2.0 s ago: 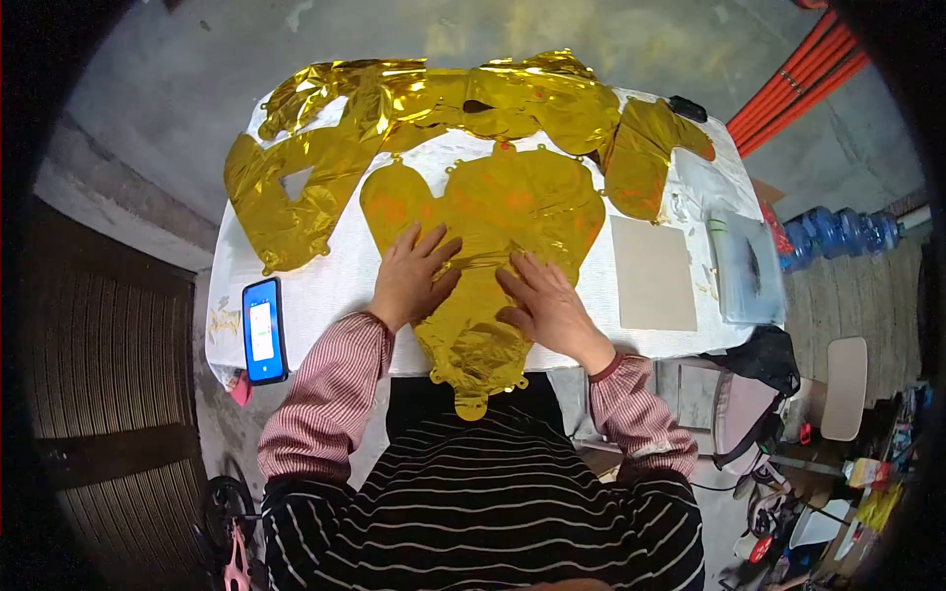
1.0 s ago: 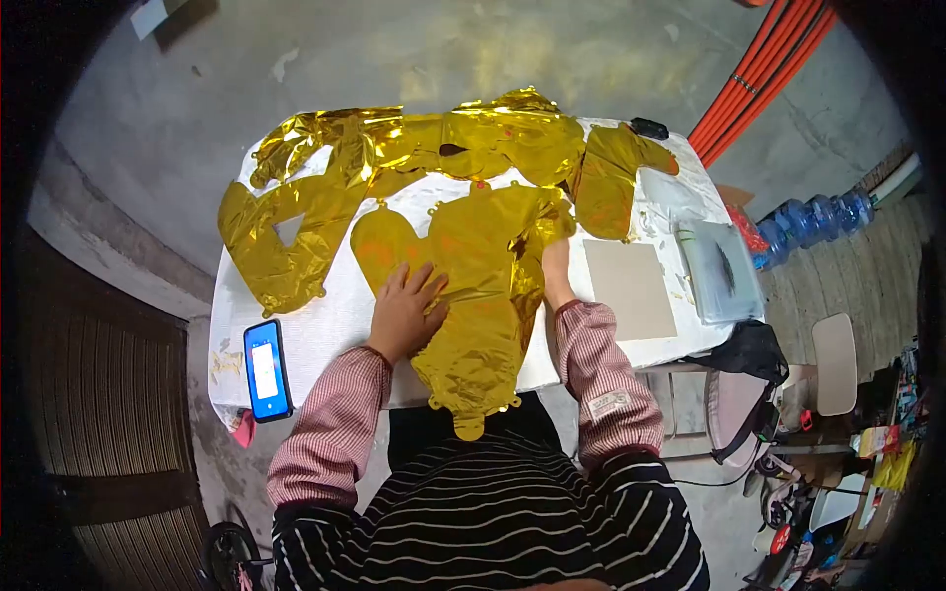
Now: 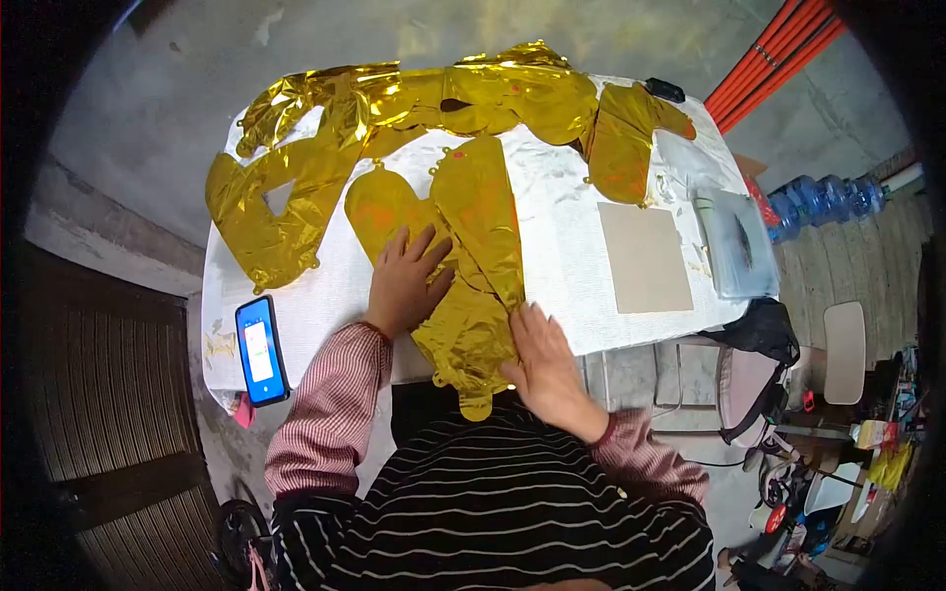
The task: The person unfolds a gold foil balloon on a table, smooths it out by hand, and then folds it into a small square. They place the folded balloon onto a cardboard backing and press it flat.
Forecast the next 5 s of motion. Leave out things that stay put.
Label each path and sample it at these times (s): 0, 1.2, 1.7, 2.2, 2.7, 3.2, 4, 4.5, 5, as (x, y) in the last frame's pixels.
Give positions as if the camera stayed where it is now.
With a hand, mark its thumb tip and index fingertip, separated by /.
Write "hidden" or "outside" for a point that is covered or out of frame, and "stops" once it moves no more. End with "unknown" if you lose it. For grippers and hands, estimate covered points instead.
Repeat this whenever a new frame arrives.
left hand: (447, 273)/(446, 242) (448, 274)/(445, 243) (447, 275)/(445, 243) (448, 274)/(446, 242) (446, 275)/(445, 243) (447, 274)/(445, 243) (448, 275)/(447, 243) (447, 273)/(446, 243) (436, 326)/(430, 282)
right hand: (509, 363)/(520, 313) (493, 169)/(496, 147) (481, 205)/(495, 168) (507, 332)/(516, 287) (490, 176)/(487, 155) (499, 245)/(502, 208) (481, 226)/(482, 190) (477, 234)/(482, 191) (477, 234)/(481, 194)

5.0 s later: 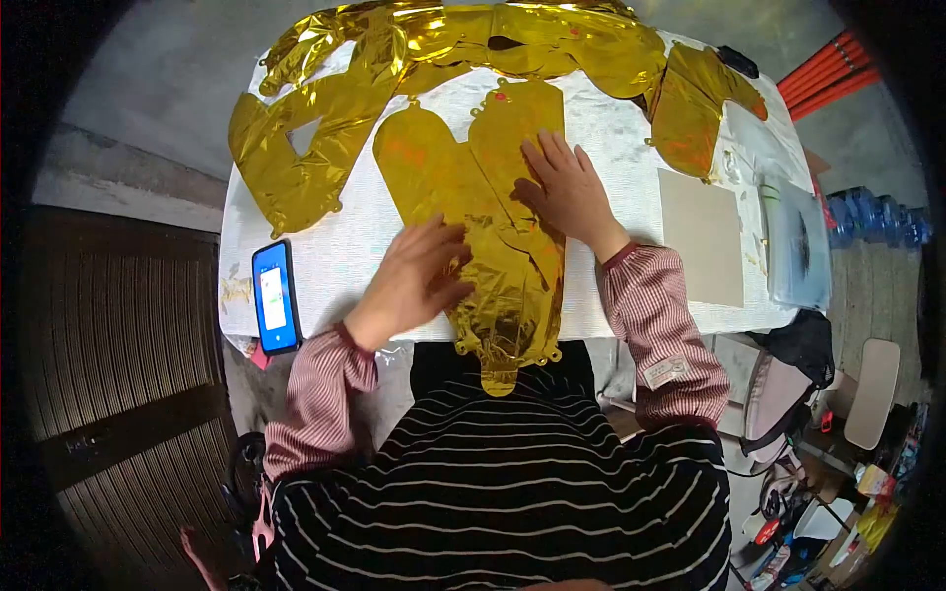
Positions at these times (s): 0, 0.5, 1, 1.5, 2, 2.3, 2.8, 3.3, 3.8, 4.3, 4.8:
gold foil letter balloon: (485, 219) (485, 216) (479, 216) (484, 216) (481, 215) (484, 223) (494, 222) (506, 223) (491, 225) (484, 225) (507, 228)
left hand: (463, 285)/(461, 237) (491, 300)/(497, 247) (544, 329)/(570, 289) (544, 329)/(569, 289) (529, 404)/(548, 366) (435, 349)/(428, 316) (433, 176)/(393, 152) (466, 282)/(440, 220) (437, 156)/(431, 143) (398, 128)/(386, 131) (518, 162)/(500, 125)
right hand: (521, 186)/(528, 142) (520, 184)/(529, 141) (515, 203)/(514, 157) (533, 135)/(533, 96) (537, 208)/(533, 160) stops

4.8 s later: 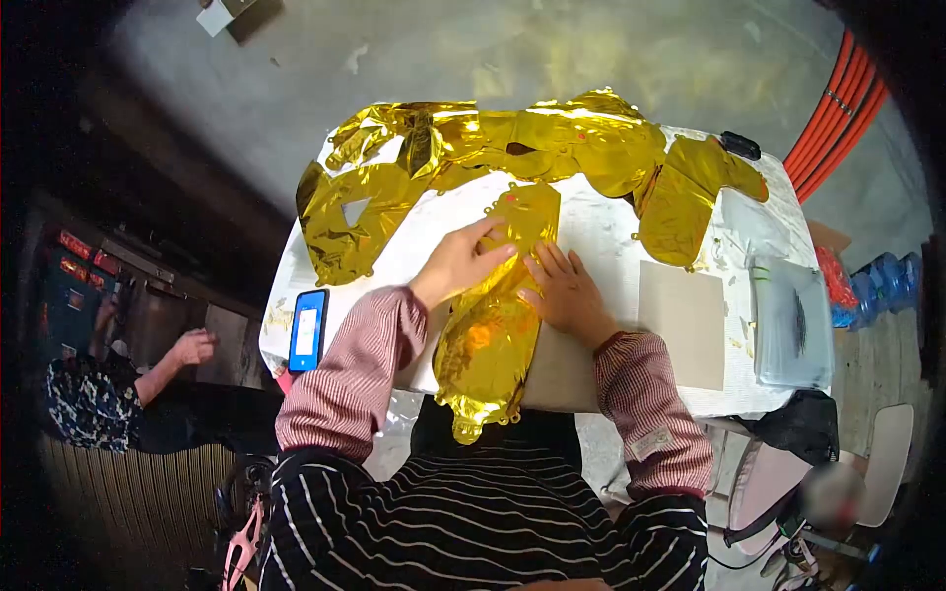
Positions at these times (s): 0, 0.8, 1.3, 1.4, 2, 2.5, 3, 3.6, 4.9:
left hand: (503, 253)/(495, 222) (441, 328)/(442, 320) (473, 292)/(478, 259) (477, 293)/(479, 258) (480, 294)/(478, 255) (474, 292)/(475, 260) (478, 285)/(480, 254) (489, 316)/(510, 289) (486, 453)/(535, 424)
right hand: (524, 293)/(529, 254) (525, 294)/(532, 261) (525, 294)/(528, 260) (524, 293)/(527, 259) (531, 281)/(533, 244) (543, 227)/(544, 194) (504, 242)/(497, 212) stops

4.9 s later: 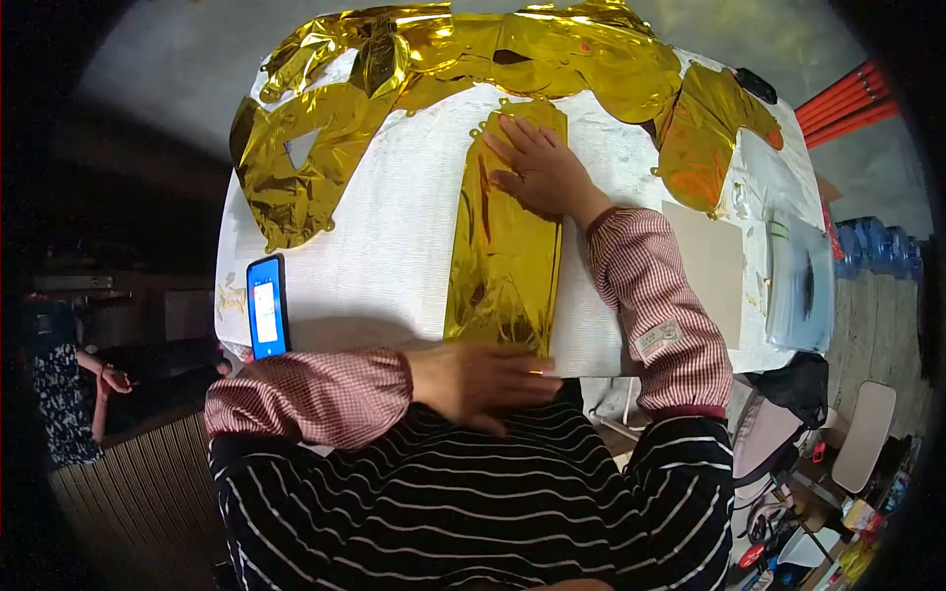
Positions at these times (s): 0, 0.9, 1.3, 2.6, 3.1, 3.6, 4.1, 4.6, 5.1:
gold foil letter balloon: (507, 248) (507, 253) (507, 251) (505, 262) (504, 255) (518, 174) (517, 173) (514, 203) (498, 231)
left hand: (503, 434)/(555, 397) (479, 298)/(500, 244) (420, 360)/(451, 336) (460, 280)/(491, 271) (449, 267)/(488, 257) (480, 195)/(477, 210) (481, 189)/(469, 206) (481, 230)/(471, 250) (467, 265)/(474, 276)
right hand: (493, 177)/(488, 134) (472, 189)/(458, 148) (470, 190)/(459, 149) (577, 272)/(564, 217) (527, 282)/(502, 250) (541, 216)/(534, 199) (565, 216)/(570, 193) (514, 252)/(525, 205) (501, 303)/(516, 245)

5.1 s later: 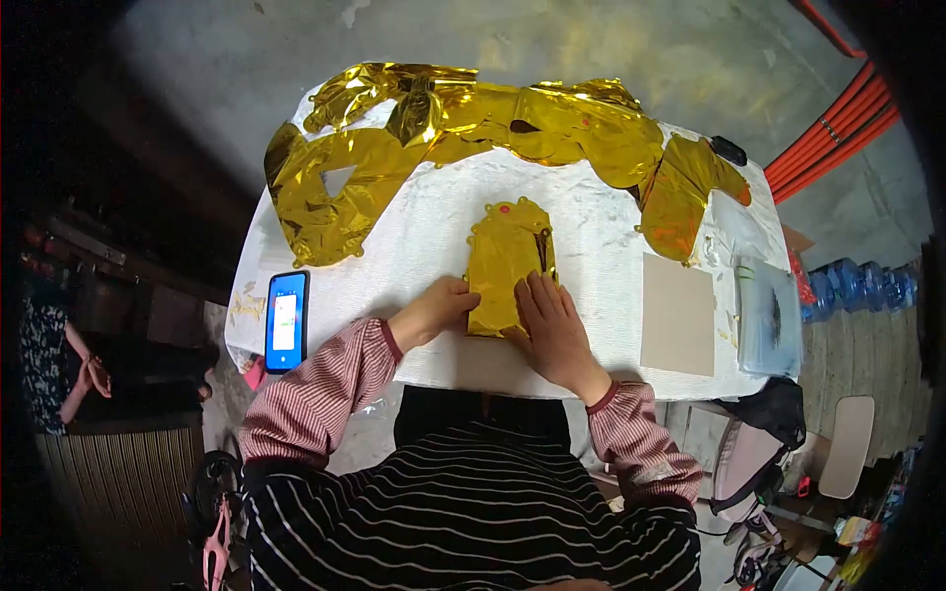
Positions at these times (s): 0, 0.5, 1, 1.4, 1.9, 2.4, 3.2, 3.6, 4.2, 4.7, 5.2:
left hand: (481, 298)/(485, 308) (463, 290)/(464, 282) (469, 279)/(479, 279) (478, 282)/(486, 273) (479, 284)/(467, 248) (470, 299)/(458, 274) (474, 282)/(472, 277) (475, 265)/(473, 269) (483, 263)/(483, 260) (479, 267)/(477, 252) (475, 275)/(473, 253)

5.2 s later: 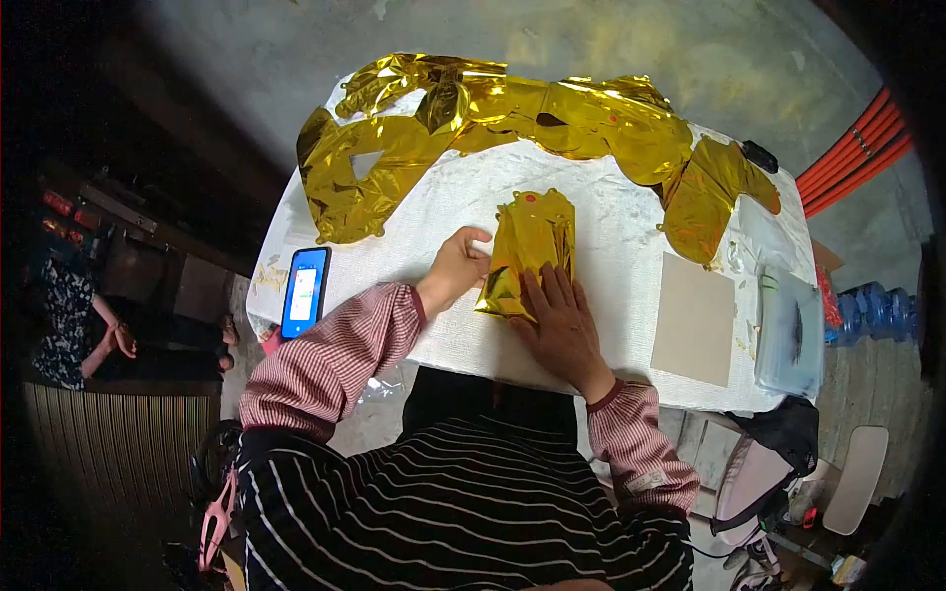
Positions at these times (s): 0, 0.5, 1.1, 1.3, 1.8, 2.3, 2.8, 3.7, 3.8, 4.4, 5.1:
gold foil letter balloon: (532, 256) (533, 254) (531, 255) (531, 254) (532, 254) (534, 255) (531, 257) (540, 238) (546, 236) (521, 340) (515, 356)
left hand: (490, 261)/(490, 240) (495, 271)/(500, 264) (496, 261)/(500, 266) (502, 264)/(502, 268) (494, 254)/(494, 219) (501, 276)/(513, 245) (500, 282)/(510, 248) (492, 267)/(480, 203) (498, 260)/(483, 203) (476, 310)/(485, 300) (477, 375)/(496, 349)

